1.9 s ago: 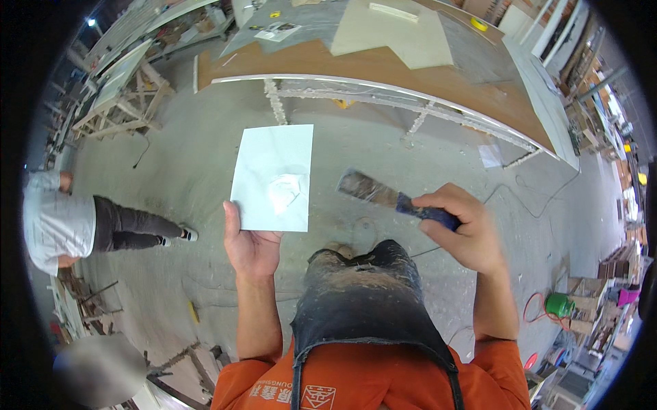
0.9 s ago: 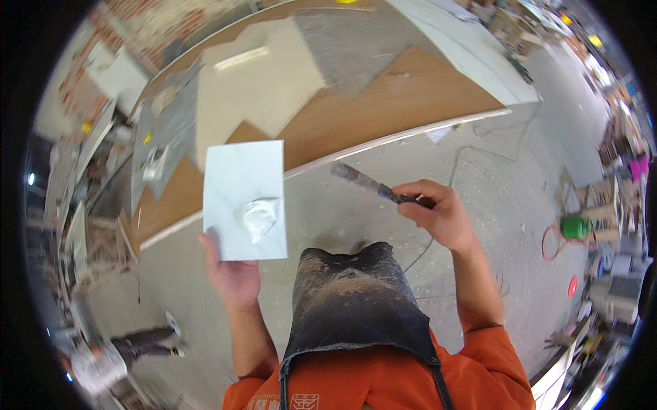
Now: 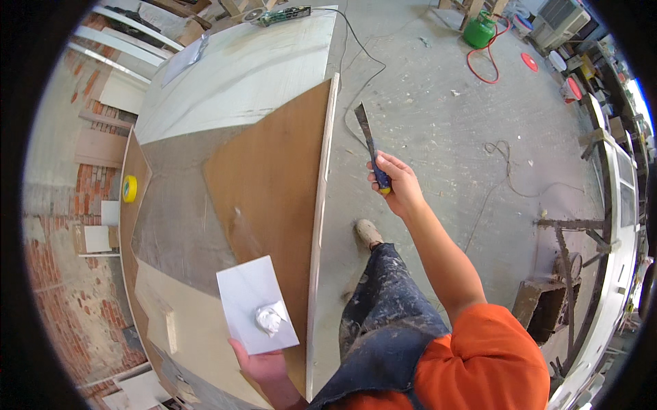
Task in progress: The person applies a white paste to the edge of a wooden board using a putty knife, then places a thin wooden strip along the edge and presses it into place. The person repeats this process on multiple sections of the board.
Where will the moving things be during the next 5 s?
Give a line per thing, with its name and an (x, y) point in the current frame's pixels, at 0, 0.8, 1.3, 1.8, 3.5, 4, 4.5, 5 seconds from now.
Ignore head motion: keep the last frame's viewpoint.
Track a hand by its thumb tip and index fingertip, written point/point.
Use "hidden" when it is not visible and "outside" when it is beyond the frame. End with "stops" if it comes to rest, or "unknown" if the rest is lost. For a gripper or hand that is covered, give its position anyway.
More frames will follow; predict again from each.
white tile palette with paste: (257, 305) (258, 273) (259, 253) (250, 293) (265, 301) (255, 342) (253, 359) (267, 341)
putty knife with blue handle: (372, 150) (350, 117) (355, 130) (319, 278) (357, 168) (312, 334) (316, 318) (358, 202)
right hand: (380, 158)/(373, 153) (352, 129)/(354, 123) (356, 144)/(360, 138) (347, 282)/(330, 268) (357, 183)/(361, 174) (339, 337)/(321, 330) (343, 322)/(330, 315) (362, 213)/(360, 203)

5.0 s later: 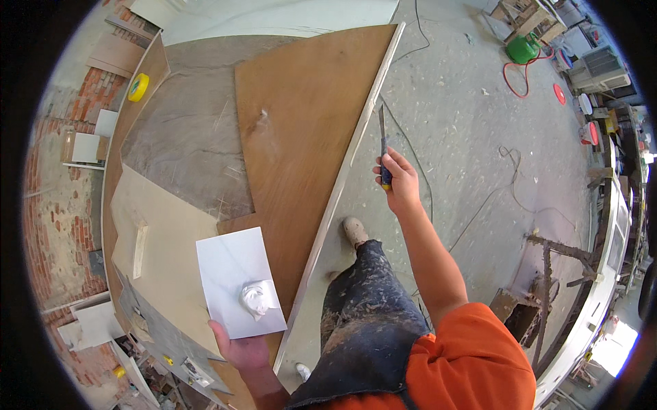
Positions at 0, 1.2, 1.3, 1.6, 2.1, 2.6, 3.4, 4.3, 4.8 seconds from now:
white tile palette with paste: (240, 283) (234, 358) (235, 370) (239, 402) outside outside outside outside (232, 399)
putty knife with blue handle: (384, 146) hidden hidden (255, 371) (261, 379) outside outside outside (275, 405)
left hand: (207, 323)/(221, 295) (237, 381)/(238, 354) (238, 391)/(237, 365) outside/(242, 399) outside outside outside outside outside/(229, 408)
right hand: (386, 157)/(383, 149) (337, 198)/(334, 175) (303, 235)/(293, 213) (275, 371)/(255, 370) (281, 383)/(268, 377) outside outside outside (295, 406)/(279, 406)

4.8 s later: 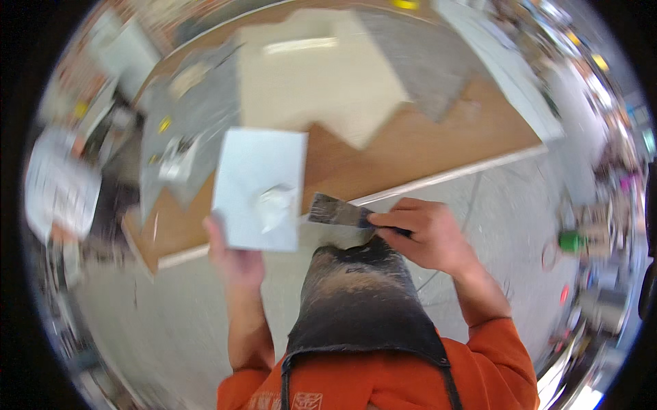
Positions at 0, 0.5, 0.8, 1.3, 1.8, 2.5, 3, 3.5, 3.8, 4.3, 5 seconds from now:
white tile palette with paste: (260, 189) (340, 155) (364, 146) (356, 145) (347, 145) (305, 163) (310, 163) (283, 170) (269, 174) stops
putty knife with blue handle: (361, 217) (484, 193) (468, 186) (459, 183) (455, 194) (434, 189) (422, 197) (338, 228) (312, 239) (397, 213) (380, 213)
left hand: (202, 221)/(227, 197) (301, 142)/(316, 145) (337, 124)/(347, 134) unknown
right hand: (389, 232)/(377, 217) (486, 198)/(481, 193) (468, 190)/(465, 186) (455, 186)/(454, 186) (450, 196)/(451, 198) (428, 193)/(431, 191) (415, 201)/(419, 202) (347, 253)/(351, 232) (323, 264)/(324, 245) (392, 219)/(395, 214) (369, 218)/(378, 215)

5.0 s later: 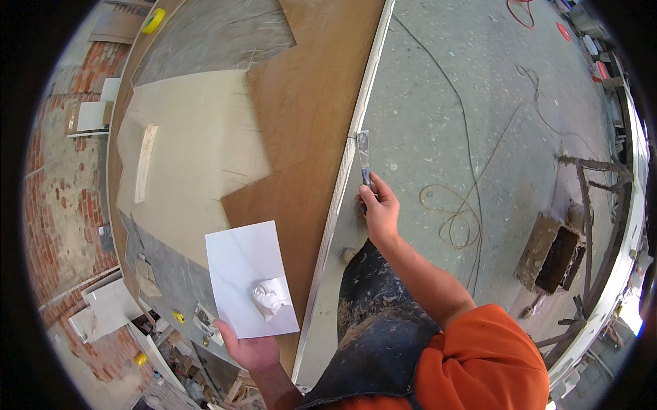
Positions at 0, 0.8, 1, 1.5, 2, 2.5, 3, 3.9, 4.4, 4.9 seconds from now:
white tile palette with paste: (251, 280) (239, 349) (241, 349) (252, 336) (245, 325) (247, 330) (250, 335) (248, 370) (254, 357) (254, 359)
putty knife with blue handle: (365, 171) (300, 353) (305, 359) (374, 205) (361, 168) (359, 174) (366, 194) (342, 302) (354, 228) (354, 230)
left hand: (212, 324)/(227, 291) (230, 379)/(230, 355) (237, 380)/(237, 358) (233, 371)/(238, 347) (220, 362)/(229, 335) unknown
right hand: (362, 188)/(367, 173) (327, 360)/(309, 354) (330, 364)/(312, 360) (375, 222)/(373, 204) (361, 186)/(365, 172) (358, 191)/(362, 178) (365, 213)/(370, 197) (352, 316)/(348, 299) (355, 240)/(356, 225) (353, 246)/(359, 233)

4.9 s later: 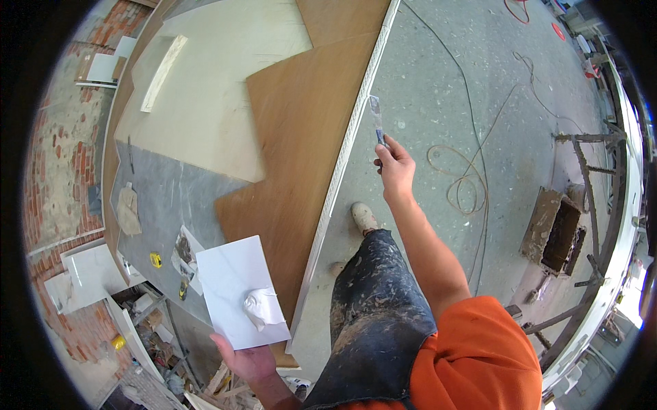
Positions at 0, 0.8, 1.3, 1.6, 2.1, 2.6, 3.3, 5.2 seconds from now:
white tile palette with paste: (242, 293) (242, 315) (241, 324) (235, 343) (234, 365) (243, 352) (236, 348) (224, 348)
putty knife with blue handle: (379, 132) (355, 169) (364, 197) (301, 362) (317, 342) (339, 232) (346, 255) (328, 288)
left hand: (209, 337)/(220, 307) (213, 351)/(223, 326) (216, 362)/(224, 335) (217, 373)/(222, 348) (223, 391)/(224, 370) (221, 379)/(228, 358) (211, 371)/(221, 351) (197, 371)/(207, 351)
right hand: (379, 147)/(383, 138) (353, 182)/(357, 168) (361, 206)/(367, 194) (323, 369)/(310, 362) (334, 356)/(331, 339) (340, 245)/(341, 229) (341, 269)/(346, 255) (327, 302)/(331, 289)

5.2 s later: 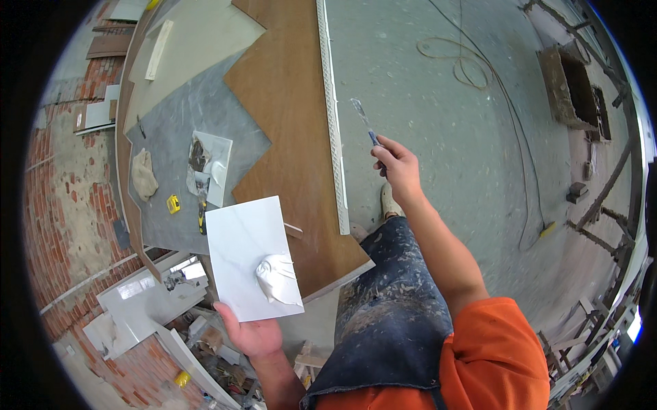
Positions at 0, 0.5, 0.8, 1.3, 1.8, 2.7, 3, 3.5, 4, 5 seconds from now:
white tile palette with paste: (253, 259) (258, 261) (260, 261) (264, 252) (250, 267) (247, 278) (249, 277) (256, 281) (199, 306) (227, 324)
putty knife with blue handle: (371, 134) (358, 169) (359, 178) (365, 242) (361, 288) (373, 229) (378, 227) (333, 313) (294, 353) (274, 366)
left hand: (213, 306)/(229, 273) (216, 305)/(230, 274) (218, 305)/(232, 274) (222, 301)/(237, 268) (213, 311)/(226, 276) (208, 320)/(219, 290) (208, 321)/(221, 289) (215, 311)/(235, 284) (179, 326)/(190, 306) (193, 330)/(211, 316)
right hand: (376, 150)/(375, 140) (366, 182)/(362, 169) (364, 193)/(364, 180) (387, 256)/(378, 233) (389, 303)/(378, 290) (379, 242)/(377, 227) (385, 239)/(385, 224) (355, 326)/(345, 311) (304, 366)/(302, 356) (286, 376)/(279, 372)

